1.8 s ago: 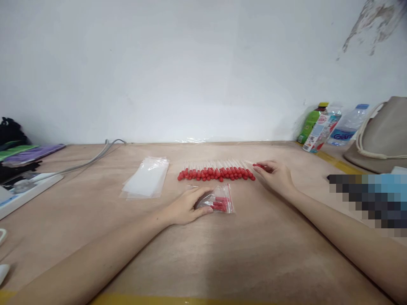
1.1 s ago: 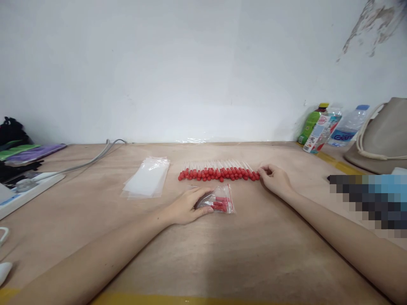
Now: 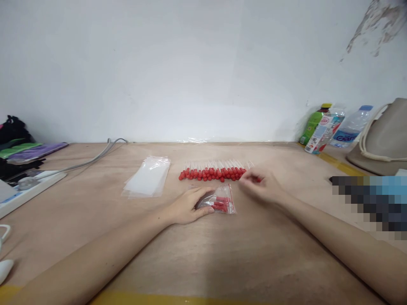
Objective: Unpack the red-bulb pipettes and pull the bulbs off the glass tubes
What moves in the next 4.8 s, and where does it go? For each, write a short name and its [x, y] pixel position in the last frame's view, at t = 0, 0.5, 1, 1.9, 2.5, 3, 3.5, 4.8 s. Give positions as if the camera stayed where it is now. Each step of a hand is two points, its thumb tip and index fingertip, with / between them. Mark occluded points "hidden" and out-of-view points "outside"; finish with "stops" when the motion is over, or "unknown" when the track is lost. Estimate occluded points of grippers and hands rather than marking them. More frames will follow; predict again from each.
clear zip bag: [219, 201] [215, 200] [216, 199] hidden hidden hidden [217, 202] [151, 175]
small bunch of red-bulb pipettes: [216, 205] [217, 203] [227, 193] [255, 171] stops
right hand: [243, 181]/[242, 182] [225, 212]/[219, 205] [228, 197]/[226, 191] [259, 169]/[254, 165] [255, 172]/[253, 170] [265, 164]/[261, 164] [226, 221]/[213, 204] [229, 200]/[224, 196]

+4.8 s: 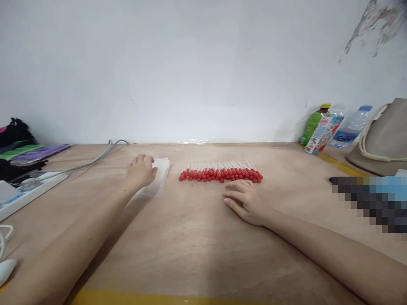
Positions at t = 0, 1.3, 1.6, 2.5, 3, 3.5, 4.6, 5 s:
red rubber bulb: [181, 177] [183, 173] [184, 164] [209, 190] [211, 191] [211, 193] [211, 197] [196, 185]
clear glass tube: hidden [188, 165] [193, 155] [220, 190] [219, 190] [218, 194] [219, 197] [235, 188]
left hand: [157, 169]/[155, 162] [185, 169]/[189, 169] [182, 169]/[185, 166] [214, 195]/[217, 187] [215, 192]/[217, 190] [216, 194]/[217, 197] [213, 199]/[218, 200] [200, 192]/[205, 191]
right hand: [228, 200]/[223, 196] [217, 196]/[213, 184] [219, 194]/[215, 186] [221, 191]/[220, 191] [217, 192]/[218, 195] [219, 196]/[222, 199] [221, 200]/[215, 199] [238, 193]/[230, 191]

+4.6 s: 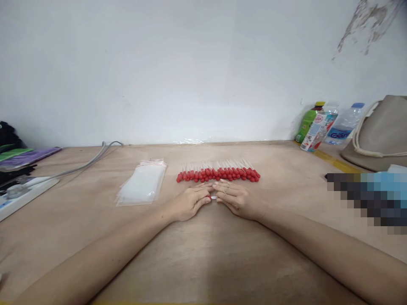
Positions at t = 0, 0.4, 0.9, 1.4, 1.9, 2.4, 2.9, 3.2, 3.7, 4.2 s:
red rubber bulb: [209, 198] [194, 187] [174, 173] [169, 178] [170, 179] [172, 180] stops
clear glass tube: [217, 198] [233, 188] [223, 188] [201, 188] [199, 194] stops
red rubber bulb: hidden hidden hidden [179, 178] [179, 178] [185, 176] [202, 189] [206, 192] [208, 196] [209, 197]
clear glass tube: hidden hidden hidden hidden hidden [189, 167] [216, 190] [216, 193] [214, 196] [214, 198]
left hand: [211, 200]/[216, 200] [197, 193]/[203, 192] [176, 176]/[181, 170] [173, 180]/[171, 173] [188, 180]/[186, 172] [192, 173]/[192, 174] [194, 192]/[199, 192] [199, 196]/[204, 194] [211, 196]/[214, 190] [209, 199]/[211, 198]
right hand: [219, 201]/[213, 199] [236, 193]/[228, 192] [230, 192]/[226, 191] [201, 191]/[203, 195] [197, 212]/[196, 191] [213, 204]/[211, 199] [218, 200]/[213, 176] [218, 196]/[209, 188] [216, 197]/[208, 186] [217, 198]/[210, 195]

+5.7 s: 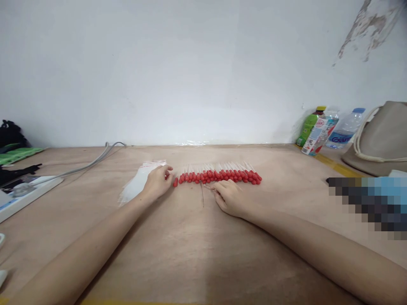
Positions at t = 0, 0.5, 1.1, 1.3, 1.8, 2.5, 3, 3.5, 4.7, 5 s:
red rubber bulb: [169, 173] [175, 179] hidden hidden hidden [176, 182] stops
clear glass tube: [211, 189] [208, 186] [204, 191] [204, 194] stops
red rubber bulb: [182, 180] [182, 180] [180, 179] [178, 179] [183, 168] [207, 195] [209, 197] [210, 202] [165, 173] hidden
clear glass tube: hidden hidden hidden [184, 170] [191, 158] [218, 195] [216, 197] [215, 201] [213, 189] [211, 188]
left hand: [172, 174]/[173, 170] [176, 175]/[174, 179] [187, 182]/[182, 177] [185, 180]/[184, 178] [180, 174]/[181, 172] [208, 202]/[211, 187] [212, 197]/[215, 194] [211, 201]/[212, 201] [170, 175]/[169, 171] [182, 177]/[179, 175]
right hand: [217, 192]/[210, 191] [214, 187]/[211, 189] [200, 198]/[202, 194] [202, 197]/[202, 194] [224, 193]/[220, 182] [221, 197]/[212, 192] [218, 199]/[210, 191] [219, 202]/[213, 199] [221, 193]/[215, 192] [214, 191]/[216, 196]

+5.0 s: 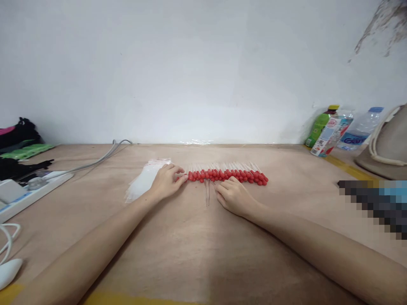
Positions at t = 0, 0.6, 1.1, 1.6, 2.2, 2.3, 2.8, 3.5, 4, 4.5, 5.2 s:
red rubber bulb: [186, 178] [186, 178] [190, 171] [215, 195] [214, 197] [215, 198] [215, 199] [213, 203] [213, 204] [185, 172] [173, 175]
clear glass tube: hidden hidden [199, 162] [224, 195] [220, 197] [220, 198] [219, 199] [219, 202] [219, 203] [228, 189] [212, 189]
left hand: [187, 176]/[184, 174] [191, 178]/[193, 177] [187, 176]/[191, 173] [204, 198]/[213, 195] [218, 198]/[218, 196] [217, 197]/[218, 195] [217, 200]/[217, 199] [214, 202]/[215, 204] [214, 203]/[216, 204] [189, 173]/[191, 175] [180, 174]/[178, 174]
right hand: [219, 190]/[220, 196] [210, 193]/[213, 193] [213, 194]/[213, 184] [225, 197]/[219, 190] [220, 201]/[214, 192] [220, 201]/[214, 192] [223, 202]/[216, 197] [224, 204]/[218, 199] [227, 206]/[218, 201] [235, 192]/[228, 185] [214, 192]/[213, 193]

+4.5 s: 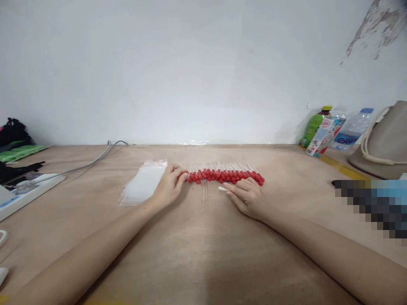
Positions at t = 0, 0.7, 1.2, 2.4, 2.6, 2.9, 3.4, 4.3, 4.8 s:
red rubber bulb: [181, 174] [169, 177] hidden [171, 180] stops
clear glass tube: [225, 190] [208, 190] [209, 194] stops
red rubber bulb: [182, 179] [182, 179] [180, 180] [208, 195] [207, 198] [210, 200] [209, 202] [163, 169] [163, 176]
clear glass tube: hidden hidden [183, 170] [219, 195] [216, 198] [216, 200] [215, 201] [217, 189] [211, 192]
left hand: [185, 175]/[188, 177] [176, 175]/[174, 176] [184, 181]/[181, 179] [204, 198]/[206, 193] [214, 203]/[214, 194] [214, 202]/[216, 196] [211, 203]/[212, 202] [167, 171]/[169, 169] [173, 171]/[171, 174]
right hand: [232, 193]/[225, 186] [210, 194]/[210, 194] [205, 201]/[208, 193] [221, 197]/[215, 191] [219, 199]/[213, 192] [218, 200]/[213, 192] [222, 202]/[215, 200] [223, 190]/[217, 186] [208, 199]/[212, 196]

